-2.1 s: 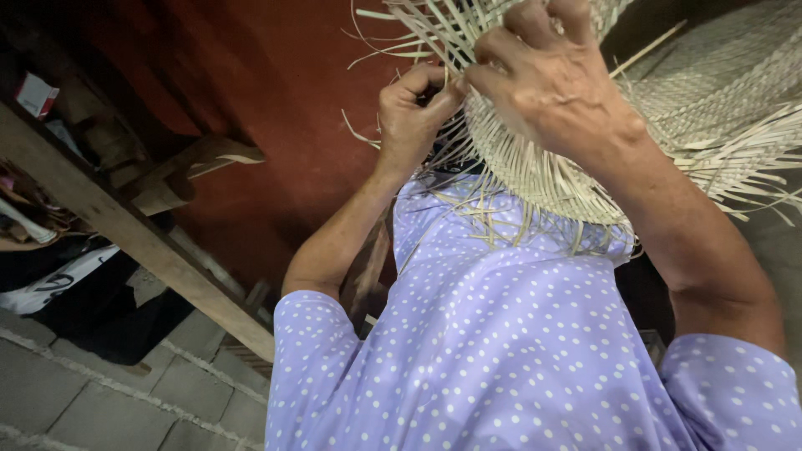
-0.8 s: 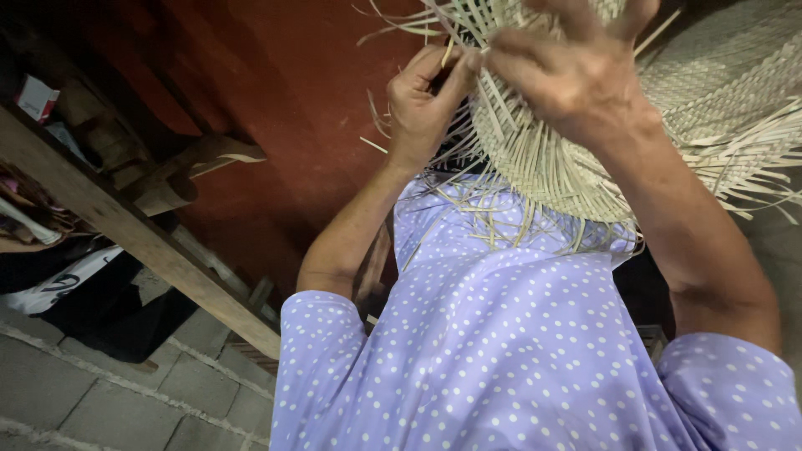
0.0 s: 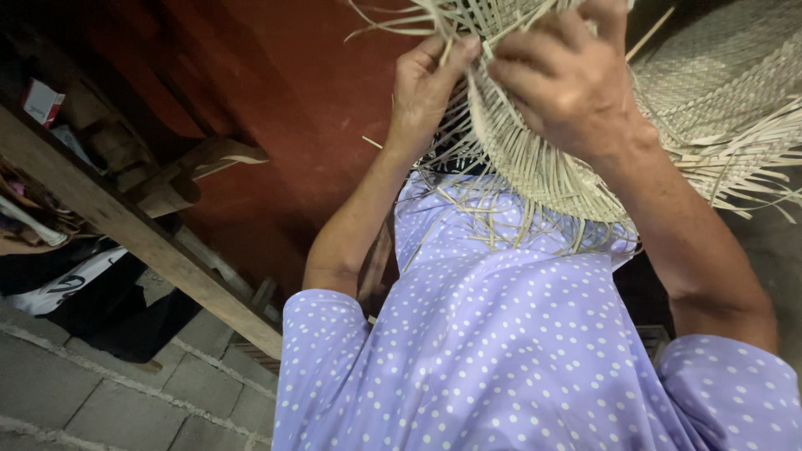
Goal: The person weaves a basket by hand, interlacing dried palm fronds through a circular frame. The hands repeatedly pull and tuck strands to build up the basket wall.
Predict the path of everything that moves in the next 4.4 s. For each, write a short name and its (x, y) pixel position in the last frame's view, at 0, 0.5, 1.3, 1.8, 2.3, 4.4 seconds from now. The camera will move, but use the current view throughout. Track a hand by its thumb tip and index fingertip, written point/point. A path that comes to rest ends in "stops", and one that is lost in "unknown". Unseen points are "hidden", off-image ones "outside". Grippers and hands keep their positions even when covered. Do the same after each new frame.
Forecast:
partly woven palm-frond basket: (637, 98) (639, 97) (627, 91) (650, 93) (647, 93) (658, 89)
left hand: (476, 45)/(483, 49) (479, 48)/(472, 38) (472, 47)/(478, 53) (465, 46)/(473, 47) (474, 40)/(470, 61) (490, 21)/(484, 14)
right hand: (485, 64)/(493, 68) (492, 42)/(482, 16) (472, 116)/(478, 103) (499, 48)/(523, 56) (515, 42)/(518, 45) unknown

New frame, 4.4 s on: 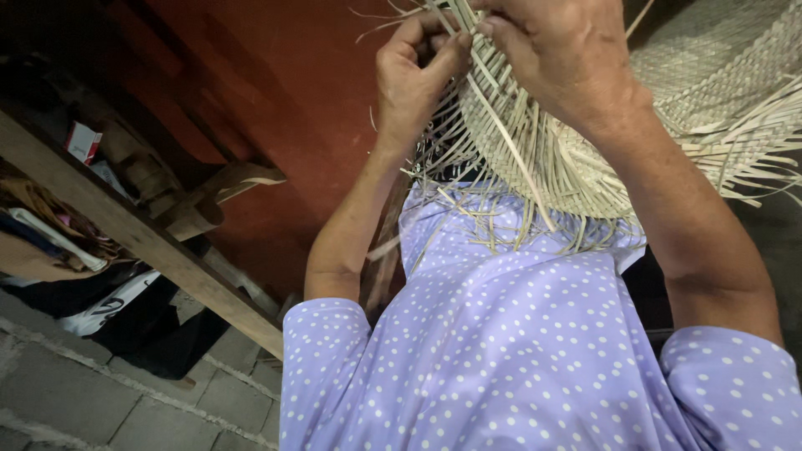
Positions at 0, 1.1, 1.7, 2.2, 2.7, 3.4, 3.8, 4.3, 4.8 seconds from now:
partly woven palm-frond basket: (637, 88) (630, 92) (630, 89) (610, 93) (627, 91) (614, 91) (605, 96) (619, 90) (619, 93)
left hand: (466, 38)/(461, 31) (468, 40)/(447, 25) (459, 19)/(469, 28) (444, 33)/(454, 35) (449, 33)/(458, 37) (427, 88)/(434, 79) (435, 79)/(440, 75) (432, 77)/(441, 70) (444, 65)/(448, 68)

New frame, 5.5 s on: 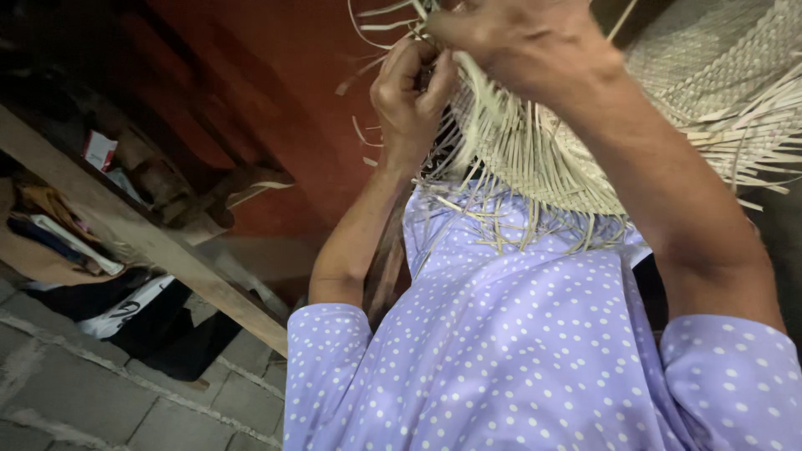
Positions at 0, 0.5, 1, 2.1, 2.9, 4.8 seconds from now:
left hand: (444, 55)/(439, 70) (447, 49)/(452, 35) (452, 40)/(453, 35) (456, 29)/(440, 80) (462, 40)/(450, 7) (449, 31)/(453, 47)
right hand: (441, 25)/(473, 35) (468, 38)/(461, 13) (621, 18)/(625, 24) (492, 82)/(484, 80) (385, 118)/(386, 111) (503, 24)/(476, 14)

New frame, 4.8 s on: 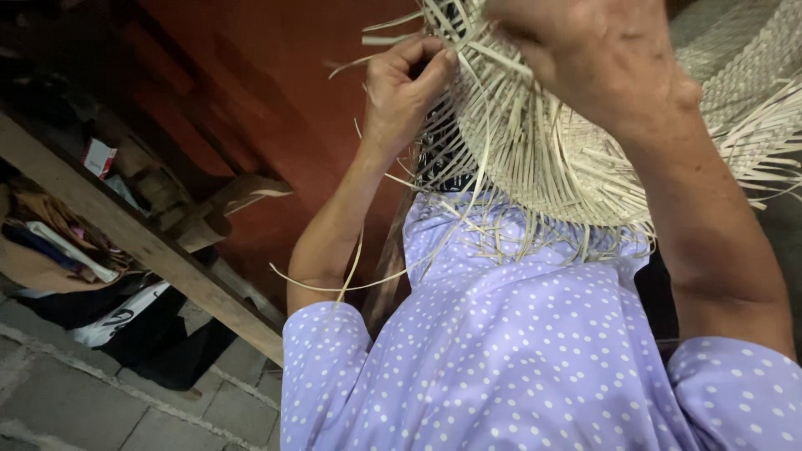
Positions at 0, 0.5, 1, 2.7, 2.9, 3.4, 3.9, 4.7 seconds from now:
partly woven palm-frond basket: (620, 103) (629, 101) (635, 100) (633, 100) (644, 60) (618, 67) (628, 76) (617, 79)
left hand: (454, 52)/(457, 66) (445, 60)/(457, 53) (453, 54)/(459, 58) (469, 30)/(463, 15) (466, 31)/(451, 11) (475, 36)/(448, 1) (440, 3)/(449, 26) (421, 29)/(430, 33)
right hand: (505, 46)/(480, 36) (490, 71)/(459, 58) (476, 35)/(471, 17) (476, 19)/outside (486, 17)/(486, 13) (369, 190)/(349, 184) (435, 80)/(471, 61) (449, 97)/(475, 89)

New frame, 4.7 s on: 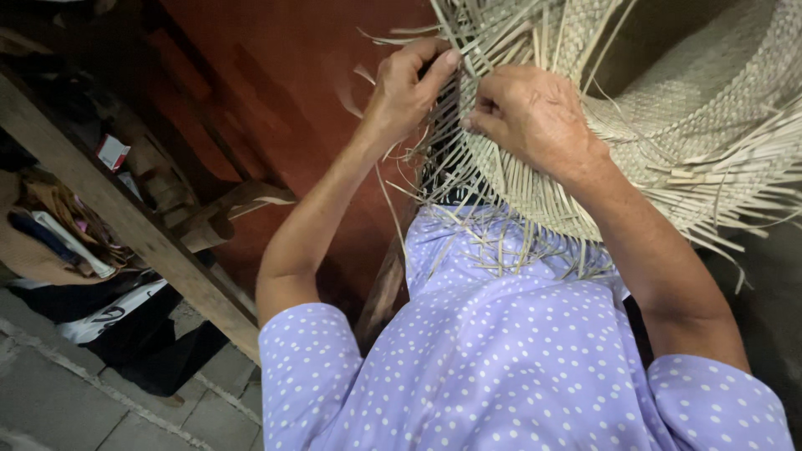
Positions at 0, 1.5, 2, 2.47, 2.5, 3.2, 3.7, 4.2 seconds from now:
partly woven palm-frond basket: (627, 113) (602, 141) (609, 141) (626, 141) (625, 142) (627, 139) (612, 141) (625, 136)
left hand: (450, 55)/(457, 59) (452, 131)/(458, 135) (459, 129)/(462, 118) (463, 118)/(467, 114) (464, 117)/(470, 109) (471, 103)/(468, 93) (470, 91)/(477, 98) (477, 100)/(463, 89)
right hand: (470, 118)/(495, 113) (472, 130)/(473, 121) (475, 127)/(464, 115) (482, 101)/(475, 92) (482, 101)/(477, 94) (481, 87)/(494, 84) (486, 122)/(483, 128) (484, 91)/(475, 78)

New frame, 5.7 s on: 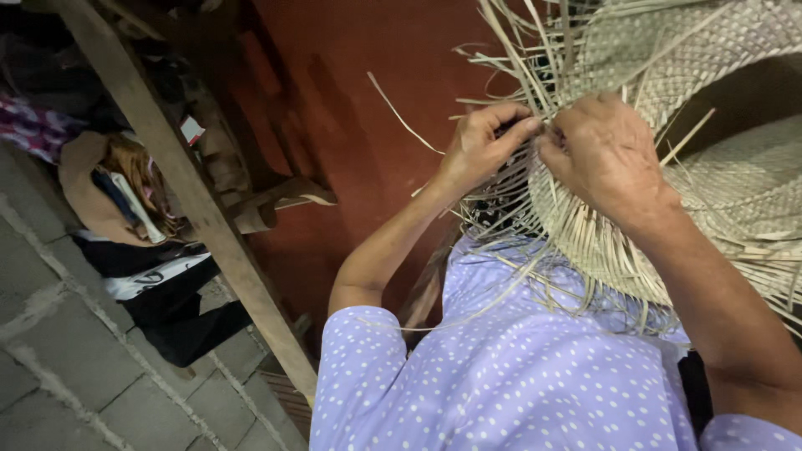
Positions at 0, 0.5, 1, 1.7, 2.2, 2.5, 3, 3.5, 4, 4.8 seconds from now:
partly woven palm-frond basket: (677, 163) (695, 180) (706, 179) (703, 180) (712, 182) (717, 184) (714, 184) (723, 187) (713, 184) (706, 184)
left hand: (538, 124)/(539, 123) (538, 124)/(540, 123) (545, 117)/(541, 127) (540, 122)/(549, 119) (542, 124)/(549, 115) (539, 108)/(546, 110) (558, 111)/(560, 111) (560, 109)/(560, 101) (568, 101)/(568, 109) (568, 99)/(552, 85)
right hand: (539, 141)/(564, 141) (560, 127)/(568, 137) (583, 91)/(630, 73) (578, 144)/(543, 117) (580, 144)/(550, 121) (548, 94)/(550, 68) (577, 123)/(564, 110) (581, 87)/(589, 90) (599, 139)/(579, 137) (507, 175)/(510, 171)

